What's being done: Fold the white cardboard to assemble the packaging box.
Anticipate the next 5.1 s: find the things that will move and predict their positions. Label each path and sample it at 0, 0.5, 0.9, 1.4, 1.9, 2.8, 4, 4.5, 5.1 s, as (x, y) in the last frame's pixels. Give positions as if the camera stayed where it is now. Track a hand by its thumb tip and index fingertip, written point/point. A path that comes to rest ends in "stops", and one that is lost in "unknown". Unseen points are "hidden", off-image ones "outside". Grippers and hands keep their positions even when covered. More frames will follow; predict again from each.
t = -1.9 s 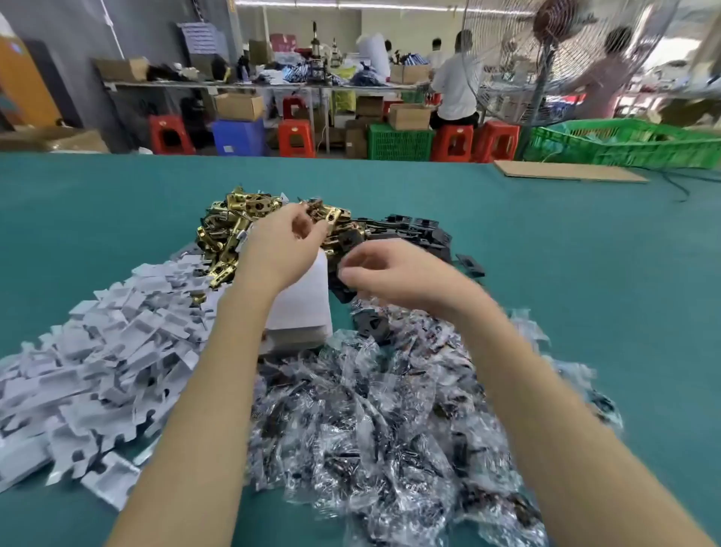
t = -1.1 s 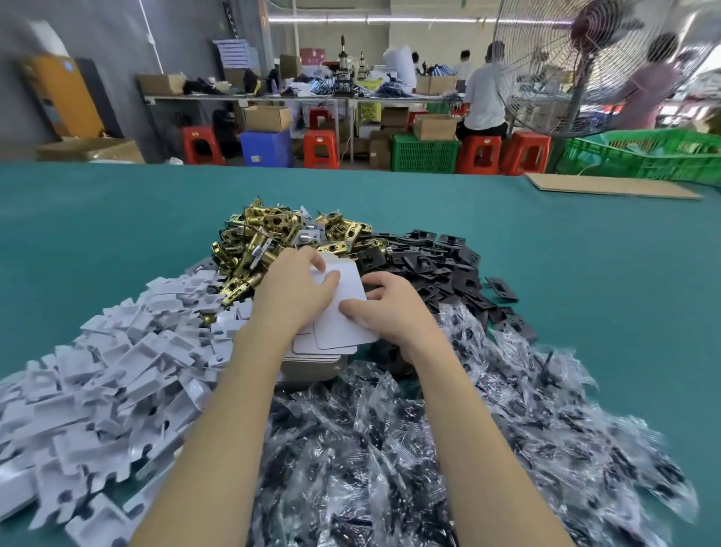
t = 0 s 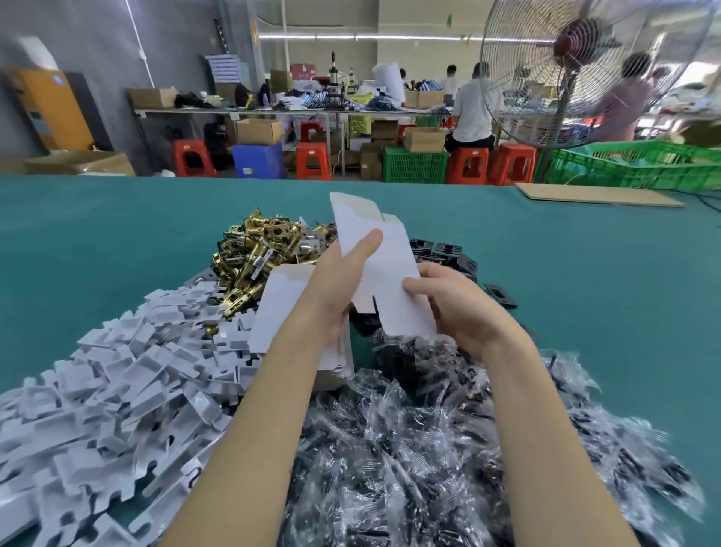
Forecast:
white cardboard packaging box: (382, 266) (411, 274) (419, 268) (420, 271) (413, 285) (414, 286) (410, 283) (418, 274) (415, 285)
left hand: (375, 232)/(377, 228) (413, 243)/(379, 224) (455, 281)/(391, 227) (452, 309)/(402, 240) (438, 292)/(398, 237) (402, 271)/(401, 246) (404, 273)/(393, 251) (408, 245)/(393, 214) (393, 241)/(409, 236)
right hand: (402, 284)/(395, 281) (438, 250)/(452, 228) (438, 260)/(437, 221) (418, 264)/(425, 250) (422, 265)/(423, 232) (434, 263)/(447, 213) (425, 277)/(424, 258) (434, 257)/(463, 205) (435, 258)/(439, 246)

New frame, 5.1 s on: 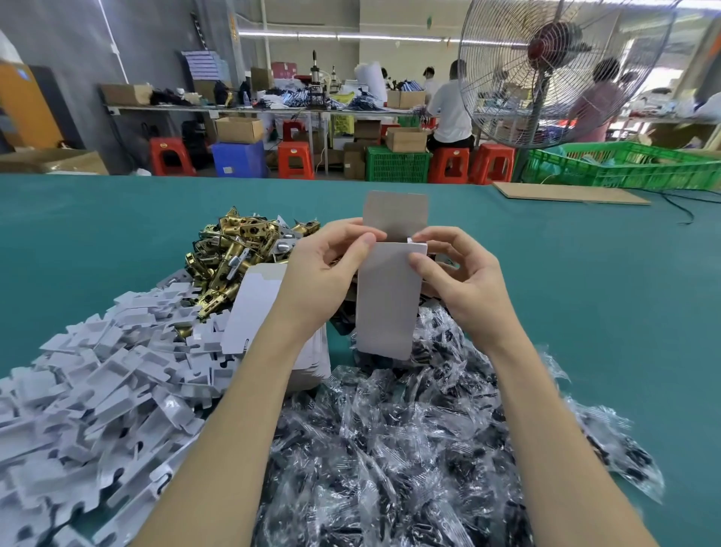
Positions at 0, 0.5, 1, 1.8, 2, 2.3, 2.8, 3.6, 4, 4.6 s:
white cardboard packaging box: (390, 282) (383, 289) (381, 296) (391, 297) (393, 299) (408, 294) (406, 299) (405, 307) (410, 298) (418, 279)
left hand: (369, 238)/(384, 234) (364, 233)/(369, 221) (382, 230)/(375, 238) (373, 242)/(393, 230) (372, 236)/(388, 226) (389, 249)/(395, 216) (383, 235)/(395, 223) (375, 234)/(385, 223) (384, 236)/(386, 215) (393, 290)/(411, 238)
right hand: (411, 255)/(414, 243) (406, 255)/(406, 240) (402, 257)/(401, 243) (407, 253)/(417, 242) (411, 249)/(416, 240) (422, 231)/(416, 221) (414, 230)/(397, 210) (406, 241)/(383, 218) (422, 225)/(404, 218) (429, 266)/(423, 266)

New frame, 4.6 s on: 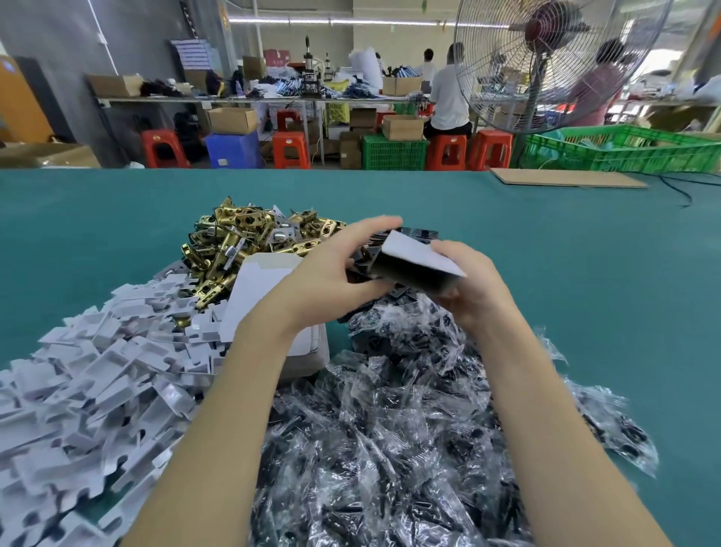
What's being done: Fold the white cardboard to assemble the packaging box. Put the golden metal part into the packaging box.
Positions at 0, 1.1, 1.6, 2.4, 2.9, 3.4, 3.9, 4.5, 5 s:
white cardboard packaging box: (415, 264) (395, 265) (439, 245) (379, 246) (367, 271) (385, 276) (372, 285) (368, 289) (362, 288)
left hand: (390, 276)/(407, 223) (355, 241)/(345, 241) (428, 333)/(393, 313) (418, 332)/(409, 321) (425, 350)/(404, 349) (423, 327)/(380, 354) (308, 236)/(307, 232) (307, 242)/(308, 235) (299, 237)/(303, 234)
right hand: (426, 252)/(420, 252) (384, 297)/(387, 268) (422, 269)/(430, 252) (368, 273)/(377, 255) (354, 302)/(364, 278) (381, 320)/(386, 284) (360, 320)/(369, 283) (367, 320)/(371, 285) (363, 321)/(375, 288)

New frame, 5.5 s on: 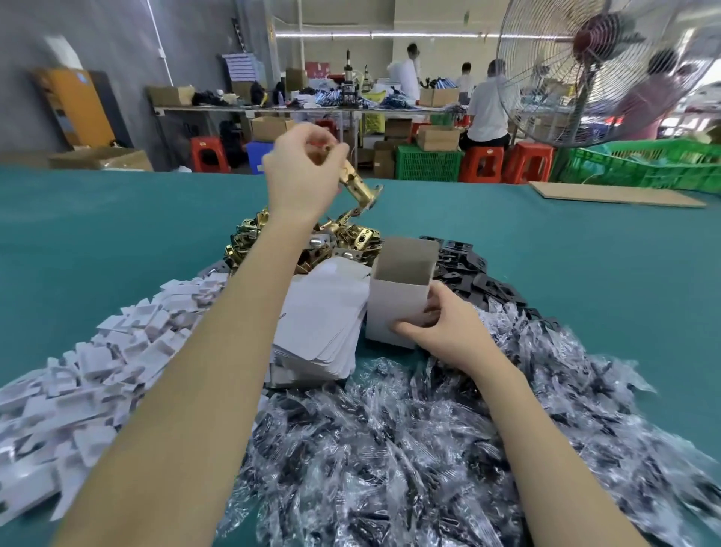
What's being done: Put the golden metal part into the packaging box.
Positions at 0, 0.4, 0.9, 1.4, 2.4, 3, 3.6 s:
golden metal latch: (353, 180) (396, 225) (398, 250) (402, 268) hidden hidden hidden
left hand: (340, 145)/(335, 142) (387, 190)/(383, 187) (407, 224)/(403, 217) (409, 268)/(420, 268) (408, 286)/(395, 233) (401, 299)/(389, 250) (403, 301)/(396, 267)
right hand: (390, 322)/(408, 290) (398, 321)/(406, 287) (399, 320)/(407, 288) (398, 322)/(408, 296) (411, 336)/(411, 301) (448, 347)/(435, 336) (411, 338)/(406, 311)

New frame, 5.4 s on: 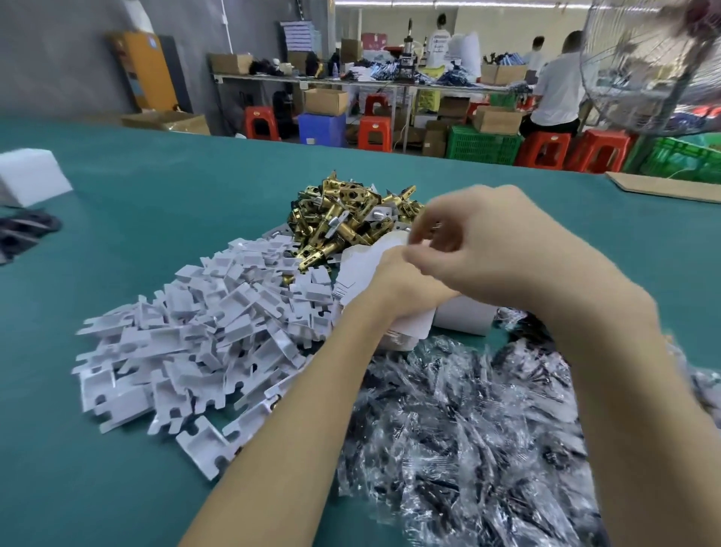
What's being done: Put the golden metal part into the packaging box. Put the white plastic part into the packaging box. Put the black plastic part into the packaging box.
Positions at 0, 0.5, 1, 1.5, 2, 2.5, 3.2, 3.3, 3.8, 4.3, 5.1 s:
white cardboard packaging box: (465, 307) (467, 299) (469, 291) (472, 285) (475, 290) (476, 295) (473, 284) (474, 284) (476, 283) (472, 283) (470, 285)
white plastic part: hidden hidden (422, 202) (492, 246) (504, 261) (503, 283) hidden hidden hidden hidden hidden
black plastic plate: hidden hidden hidden hidden hidden hidden hidden hidden (538, 273) (521, 234) (479, 253)

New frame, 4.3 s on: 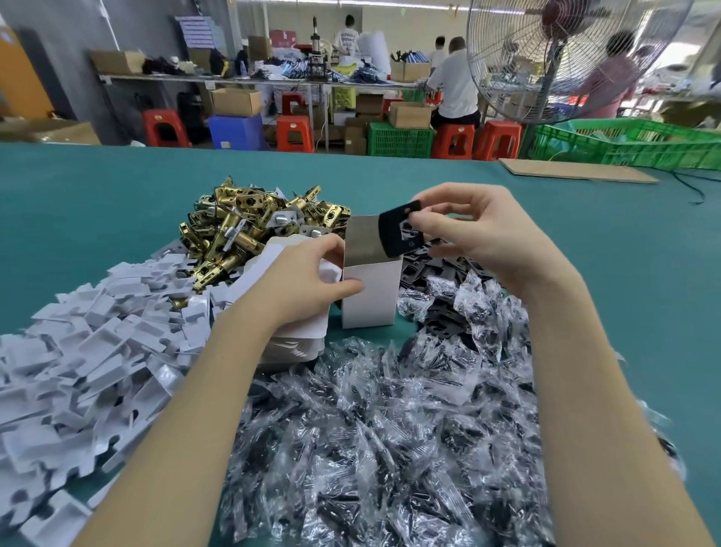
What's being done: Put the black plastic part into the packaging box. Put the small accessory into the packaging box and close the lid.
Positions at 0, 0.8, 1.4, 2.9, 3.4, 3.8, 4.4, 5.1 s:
black plastic plate: (401, 229) (372, 251) (371, 239) hidden hidden hidden hidden hidden
small clear accessory bag: (413, 305) (413, 305) (413, 305) (413, 305) (414, 307) (391, 224) hidden hidden
left hand: (364, 280)/(357, 267) (365, 282)/(354, 262) (350, 255)/(354, 230) (348, 267)/(353, 248) (357, 274)/(352, 252) (358, 272)/(355, 258) (355, 274)/(356, 262) (336, 241)/(345, 236)
right hand: (412, 218)/(409, 211) (372, 237)/(351, 238) (377, 229)/(356, 228) (424, 300)/(412, 292) (407, 310)/(410, 308) (397, 217)/(395, 204) (390, 246)/(372, 253) (402, 238)/(396, 239)

